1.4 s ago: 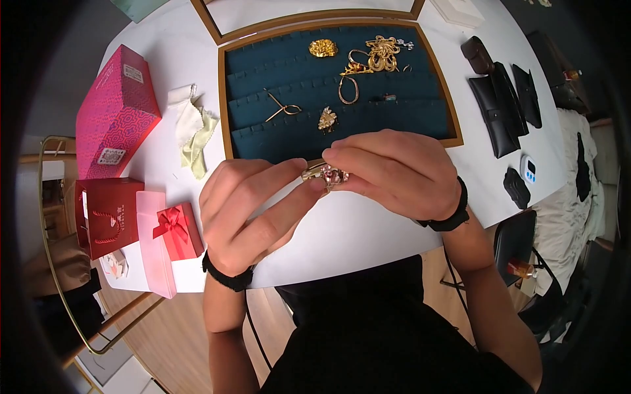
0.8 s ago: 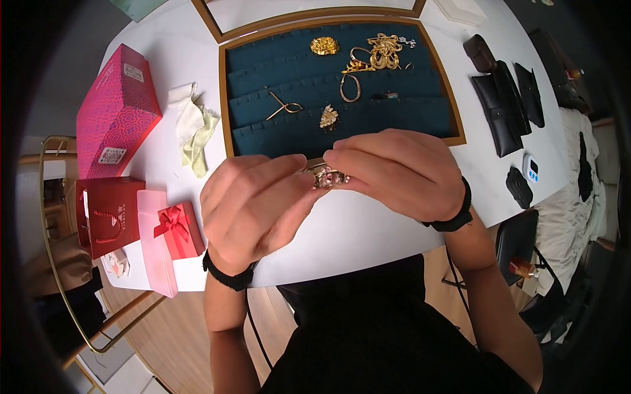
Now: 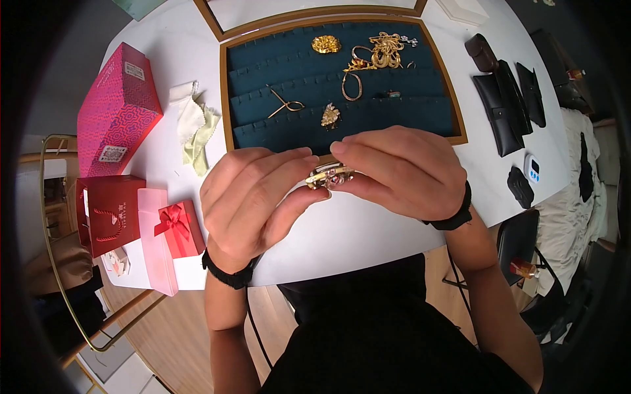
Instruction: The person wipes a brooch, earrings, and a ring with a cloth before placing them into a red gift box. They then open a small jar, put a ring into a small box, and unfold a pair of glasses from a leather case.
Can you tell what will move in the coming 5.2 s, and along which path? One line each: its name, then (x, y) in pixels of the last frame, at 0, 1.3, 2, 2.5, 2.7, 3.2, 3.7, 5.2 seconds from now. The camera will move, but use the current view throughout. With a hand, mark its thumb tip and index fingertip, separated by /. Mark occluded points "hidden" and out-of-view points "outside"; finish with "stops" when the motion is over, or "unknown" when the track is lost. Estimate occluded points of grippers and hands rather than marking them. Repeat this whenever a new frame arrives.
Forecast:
gold and pink jeweled ring stack: (329, 176) (321, 187) (322, 180) (229, 125) (226, 111) (220, 106) (235, 112) (297, 120)
silver flower ring: (409, 40) (409, 40) (409, 40) (409, 40) (409, 40) (408, 41) (407, 41) (316, 112)
left hand: (326, 189)/(308, 160) (333, 208)/(302, 173) (326, 192)/(312, 162) (236, 143)/(225, 104) (220, 127)/(225, 96) (200, 121)/(219, 92) (209, 121)/(234, 101) (273, 126)/(296, 111)
right hand: (341, 182)/(341, 147) (334, 205)/(332, 166) (345, 182)/(340, 159) (400, 93)/(402, 86) (377, 111)/(377, 100) (402, 48)/(401, 44) (419, 48)/(414, 40) (334, 126)/(327, 105)

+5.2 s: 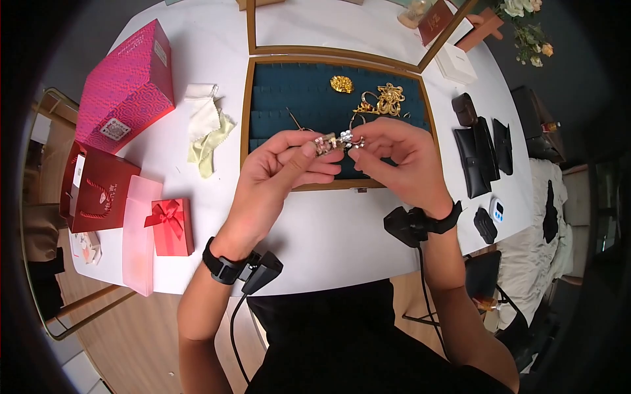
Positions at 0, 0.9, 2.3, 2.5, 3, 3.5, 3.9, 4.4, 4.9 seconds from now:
gold and pink jeweled ring stack: (326, 144) (333, 160) (332, 159) (325, 151) (319, 146) (320, 146) (319, 143) (323, 147) (323, 149)
silver flower ring: (350, 140) (335, 136) (337, 138) (329, 128) (324, 124) (323, 122) (318, 120) (323, 124) (325, 125)
thin gold ring: (406, 115) (406, 115) (406, 115) (407, 115) (408, 114) (398, 112) (343, 160) (336, 163) (342, 155)
left hand: (308, 144)/(324, 136) (328, 175)/(331, 157) (321, 164)/(326, 152) (317, 161)/(320, 146) (311, 153)/(313, 140) (310, 154)/(314, 142) (312, 155)/(313, 139) (313, 161)/(316, 143) (315, 160)/(318, 143)
right hand: (354, 155)/(352, 136) (359, 149)/(342, 119) (355, 161)/(347, 108) (400, 126)/(400, 88) (413, 118)/(415, 111) (405, 116)/(404, 113) (354, 158)/(350, 155) (347, 158)/(339, 144) (350, 152)/(342, 142)

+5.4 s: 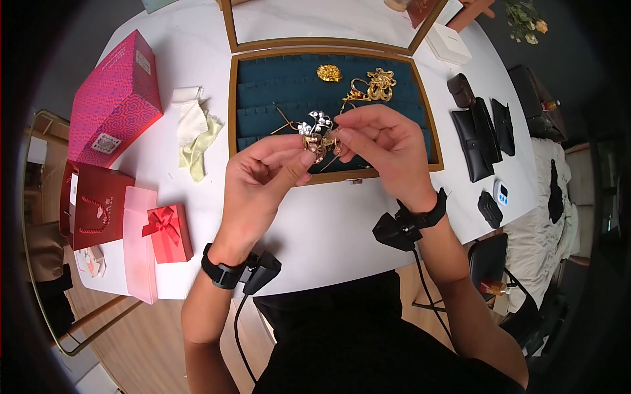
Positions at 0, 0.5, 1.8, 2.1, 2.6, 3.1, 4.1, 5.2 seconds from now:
gold and pink jeweled ring stack: (315, 146) (317, 147) (309, 142) (313, 145) (313, 148) (301, 140) (298, 138) (305, 142)
silver flower ring: (317, 123) (318, 124) (309, 118) (315, 123) (317, 128) (304, 119) (295, 113) (305, 119)
thin gold ring: (331, 144) (332, 147) (324, 161) (326, 154) (324, 166) (312, 153) (318, 153) (322, 157)
left hand: (306, 159)/(308, 141) (306, 160)/(309, 141) (303, 156)/(304, 140) (308, 158)/(309, 142) (314, 163)/(314, 144) (299, 151)/(303, 139) (285, 142)/(295, 132) (294, 149)/(302, 137)
right hand: (344, 136)/(337, 121) (344, 138)/(338, 121) (336, 157)/(334, 136) (337, 153)/(335, 134) (328, 157)/(330, 143) (316, 170)/(320, 145) (318, 165)/(326, 146) (321, 166)/(324, 149)

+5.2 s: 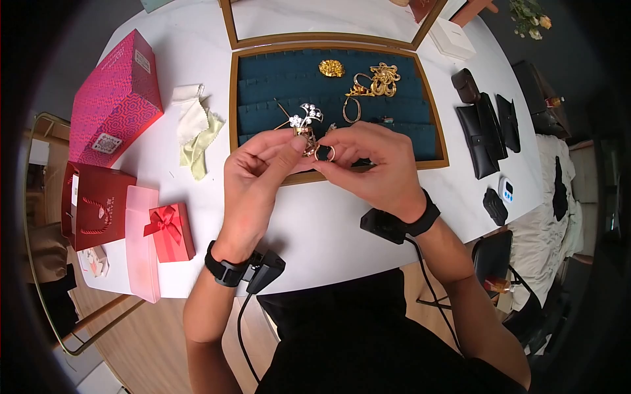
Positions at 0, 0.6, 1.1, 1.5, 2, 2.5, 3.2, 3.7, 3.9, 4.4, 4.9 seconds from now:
gold and pink jeweled ring stack: (307, 139) (301, 137) (307, 140) (328, 154) (337, 140) (361, 59) (359, 64) stops
silver flower ring: (307, 115) (298, 113) (304, 117) (334, 143) (353, 134) (365, 50) (365, 54) stops
thin gold ring: (324, 154) (387, 99) (399, 119) stops
left hand: (296, 146)/(303, 134) (291, 142)/(298, 130) (291, 145)/(299, 133) (323, 167)/(321, 150) (322, 160)/(321, 146) (316, 159)/(322, 149) (321, 163)/(324, 154) (319, 161)/(323, 154) (320, 162)/(325, 156) (319, 161)/(322, 156) (322, 168)/(325, 161)
right hand: (324, 163)/(326, 146) (378, 111)/(388, 93) (396, 102)/(407, 91) (338, 170)/(328, 134) (345, 157)/(337, 130) (361, 60)/(359, 58) (364, 61)/(362, 53) (370, 46)/(367, 38) (396, 25)/(393, 21) (374, 33)/(374, 33) (334, 82)/(341, 61)

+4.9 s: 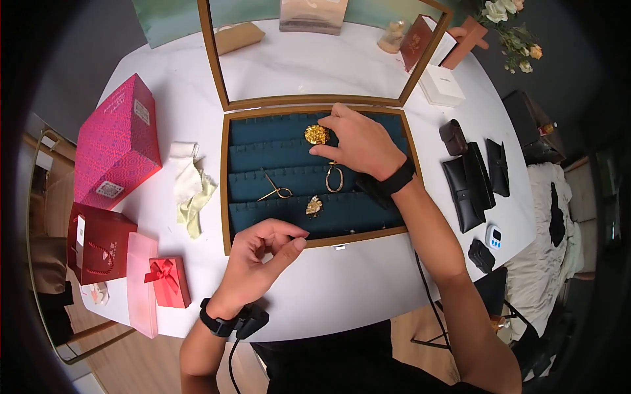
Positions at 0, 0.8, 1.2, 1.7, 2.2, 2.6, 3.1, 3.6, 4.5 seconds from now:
round crinkled gold brooch: (317, 135) (315, 140) (320, 126) (272, 184) (253, 198) (293, 217) (306, 230) (306, 240) (304, 256)
left hand: (301, 244)/(304, 236) (300, 244)/(304, 237) (301, 244)/(304, 237) (261, 213)/(272, 197) (254, 218)/(239, 172) (277, 224)/(277, 191) (293, 239)/(295, 205) (301, 264)/(291, 206) (299, 279)/(289, 228)
right hand: (317, 151)/(326, 128) (318, 153)/(320, 131) (321, 126)/(323, 115) (285, 180)/(277, 171) (268, 222)/(255, 189) (296, 239)/(287, 194) (309, 250)/(308, 210) (309, 266)/(310, 219) (308, 283)/(304, 232)

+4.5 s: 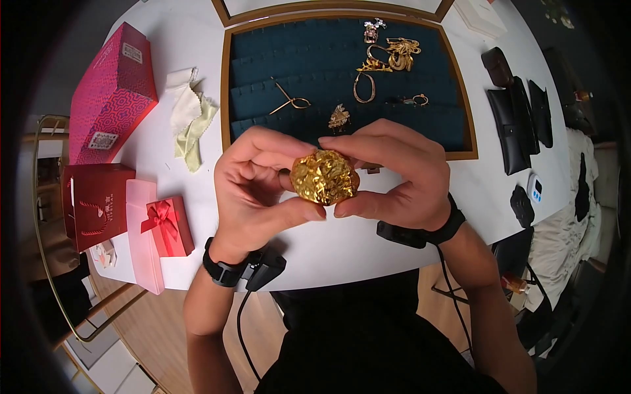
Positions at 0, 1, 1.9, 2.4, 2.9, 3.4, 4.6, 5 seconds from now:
round crinkled gold brooch: (324, 177) (325, 151) (328, 148) (331, 159) (327, 158) (324, 148) (318, 149) (317, 151)
left hand: (317, 212)/(302, 135) (314, 183)/(305, 114) (313, 175)/(306, 103) (310, 186)/(304, 114) (327, 198)/(315, 116) (322, 179)/(320, 110) (299, 146)/(320, 114) (308, 155)/(322, 119)
right hand: (330, 218)/(325, 140) (337, 182)/(349, 135) (330, 191)/(343, 112) (331, 192)/(345, 124) (332, 184)/(343, 141) (329, 183)/(329, 145) (326, 177)/(330, 121) (327, 183)/(327, 127)

